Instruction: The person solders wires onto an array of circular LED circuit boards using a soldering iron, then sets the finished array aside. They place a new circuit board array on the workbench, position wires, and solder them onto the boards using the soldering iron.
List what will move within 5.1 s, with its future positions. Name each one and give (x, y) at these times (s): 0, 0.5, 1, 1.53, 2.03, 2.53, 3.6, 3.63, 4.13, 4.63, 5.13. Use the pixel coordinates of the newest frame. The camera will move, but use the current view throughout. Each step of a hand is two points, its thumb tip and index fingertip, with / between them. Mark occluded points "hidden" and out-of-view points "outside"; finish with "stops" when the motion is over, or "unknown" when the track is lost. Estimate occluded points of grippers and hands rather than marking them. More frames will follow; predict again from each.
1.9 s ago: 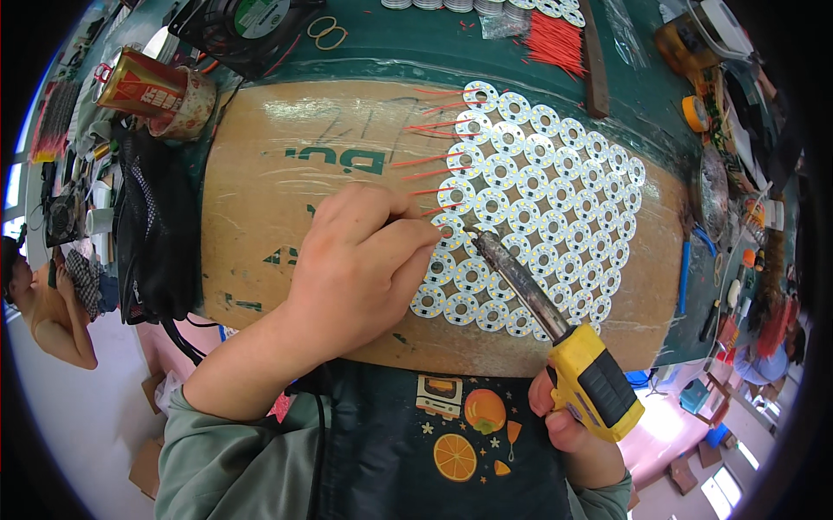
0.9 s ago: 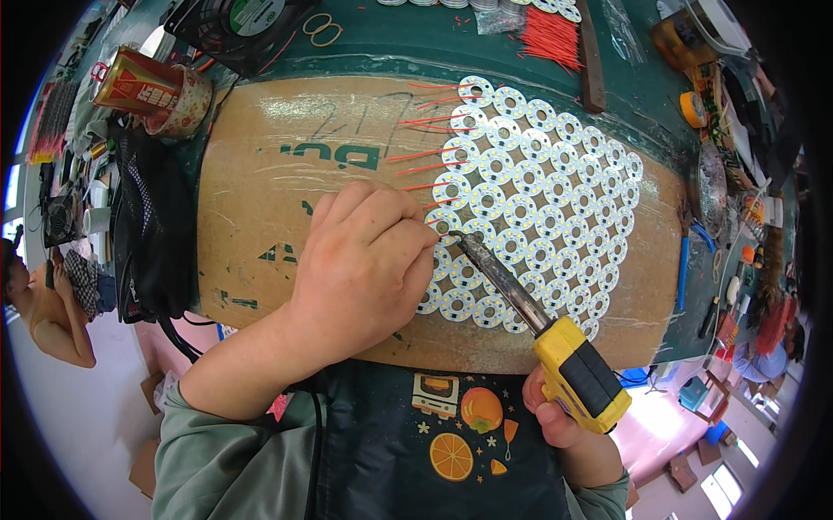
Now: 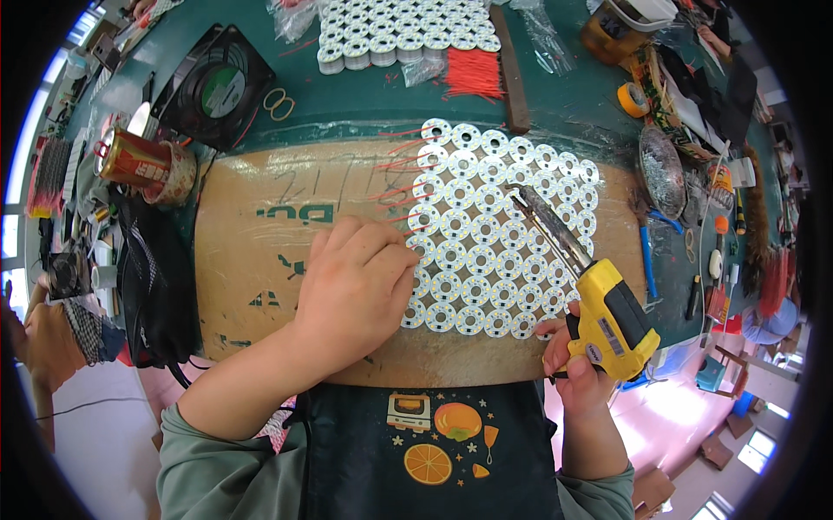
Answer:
yellow soldering gun: (600, 287) (610, 289) (611, 290) (611, 289) (611, 288) (617, 289) (559, 353) (557, 358) (545, 368) (542, 366) (553, 384)
small bunch of red wires: hidden (465, 72) (471, 77) (472, 75) (393, 100) hidden (410, 290) (408, 288) (408, 286) (409, 286) (410, 295)
left hand: (403, 269)/(406, 261) (452, 104)/(449, 98) (453, 91)/(447, 82) (457, 80)/(451, 73) (370, 94)/(366, 90) (363, 83)/(366, 82) (383, 301)/(400, 286) (381, 301)/(399, 285) (381, 306)/(400, 285) stops
right hand: (573, 364)/(568, 297) (580, 361)/(576, 293) (583, 364)/(573, 293) (584, 362)/(573, 294) (580, 360)/(574, 295) (588, 362)/(575, 291) (531, 428)/(529, 358) (525, 429)/(525, 383) (512, 427)/(519, 413) (507, 425)/(517, 414) (517, 443)/(515, 409)

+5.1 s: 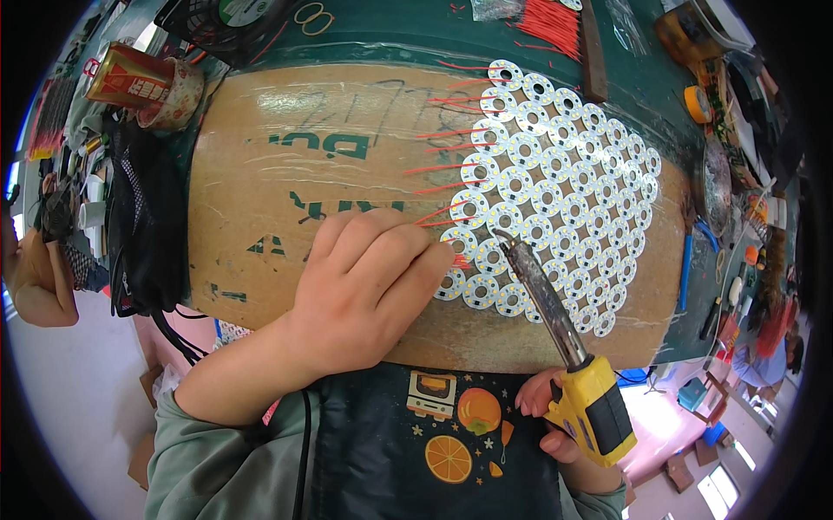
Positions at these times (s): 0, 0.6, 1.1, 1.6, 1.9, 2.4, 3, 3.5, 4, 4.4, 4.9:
yellow soldering gun: (586, 383) (569, 380) (567, 375) (577, 390) (565, 395) (555, 391) (567, 394) (562, 399) (556, 395) (569, 397) (572, 398)
small bunch of red wires: (459, 261) (462, 267) (464, 266) (457, 276) (444, 291) (443, 287) (443, 285) (447, 306) (448, 308) (448, 307) (478, 295)
left hand: (412, 273)/(444, 248) (419, 289)/(451, 261) (419, 288)/(451, 261) (418, 279)/(444, 257) (399, 307)/(431, 283) (397, 303)/(429, 281) (398, 301)/(428, 279) (408, 321)/(438, 295) (410, 315)/(439, 296) (408, 316)/(435, 296) (433, 312)/(466, 290)
right hand: (540, 443)/(539, 403) (519, 430)/(527, 415) (518, 424)/(530, 413) (533, 439)/(542, 420) (524, 443)/(525, 414) (517, 437)/(514, 402) (525, 443)/(527, 416) (521, 443)/(520, 411) (521, 440)/(517, 405) (529, 444)/(531, 421) (533, 442)/(538, 423)

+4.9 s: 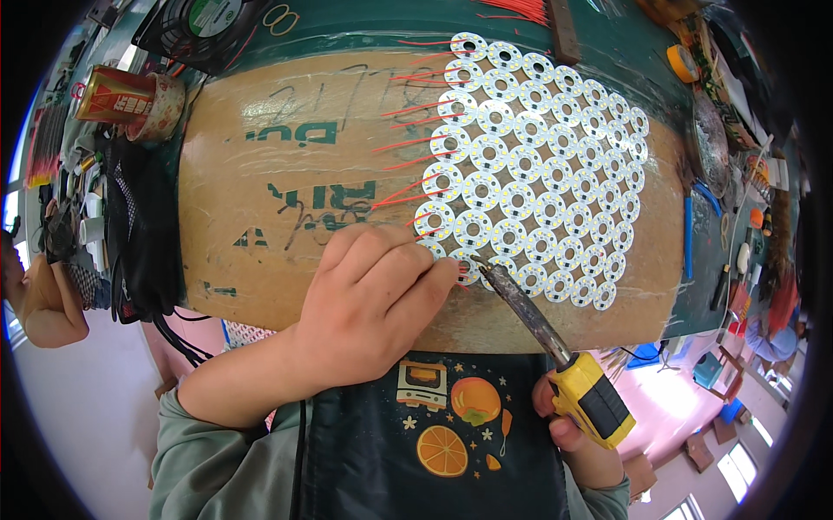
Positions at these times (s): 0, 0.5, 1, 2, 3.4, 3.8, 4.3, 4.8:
yellow soldering gun: (578, 378) (570, 374) (571, 378) (579, 385) (587, 384) (576, 357) (573, 356) (571, 352)
small bunch of red wires: (462, 272) (461, 271) (461, 271) (466, 295) (450, 288) (455, 248) (456, 238) (456, 238)
left hand: (419, 293)/(448, 266) (414, 288)/(450, 263) (416, 287)/(450, 263) (415, 295)/(445, 282) (412, 295)/(441, 278) (417, 259)/(444, 242) (411, 256)/(444, 232) (412, 255)/(442, 232)
right hand: (539, 427)/(544, 407) (530, 421)/(541, 410) (531, 428)/(539, 408) (538, 430)/(541, 404) (540, 444)/(544, 399) (525, 429)/(534, 392) (528, 420)/(535, 388) (533, 416)/(542, 393)

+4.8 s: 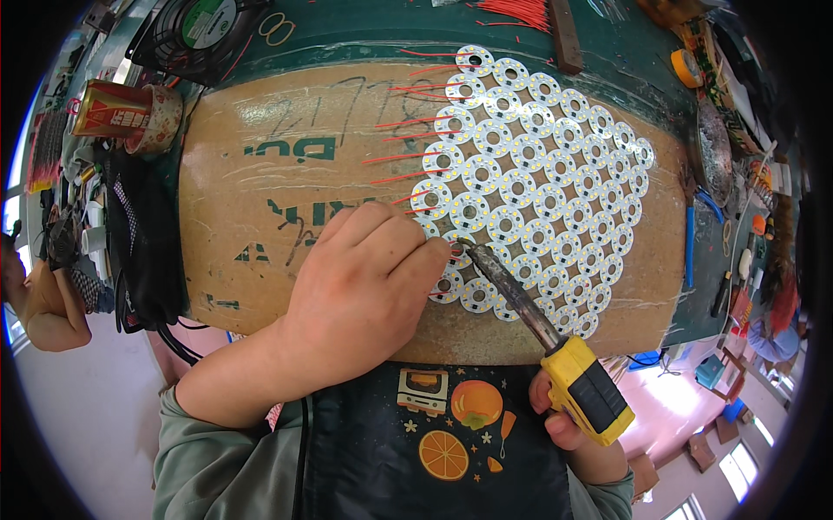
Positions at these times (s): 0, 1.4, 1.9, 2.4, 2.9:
yellow soldering gun: (570, 361) (566, 376) (584, 377) (583, 337) (580, 331)
small bunch of red wires: (454, 253) (458, 269) (453, 268) (463, 214) (462, 212)
left hand: (411, 270)/(441, 248) (419, 285)/(450, 263) (418, 282)/(446, 256) (427, 225)/(455, 210) (423, 223)/(453, 207)
right hand: (531, 425)/(541, 402) (529, 433)/(531, 392) (544, 433)/(547, 407) (544, 406)/(548, 390) (536, 401)/(544, 390)

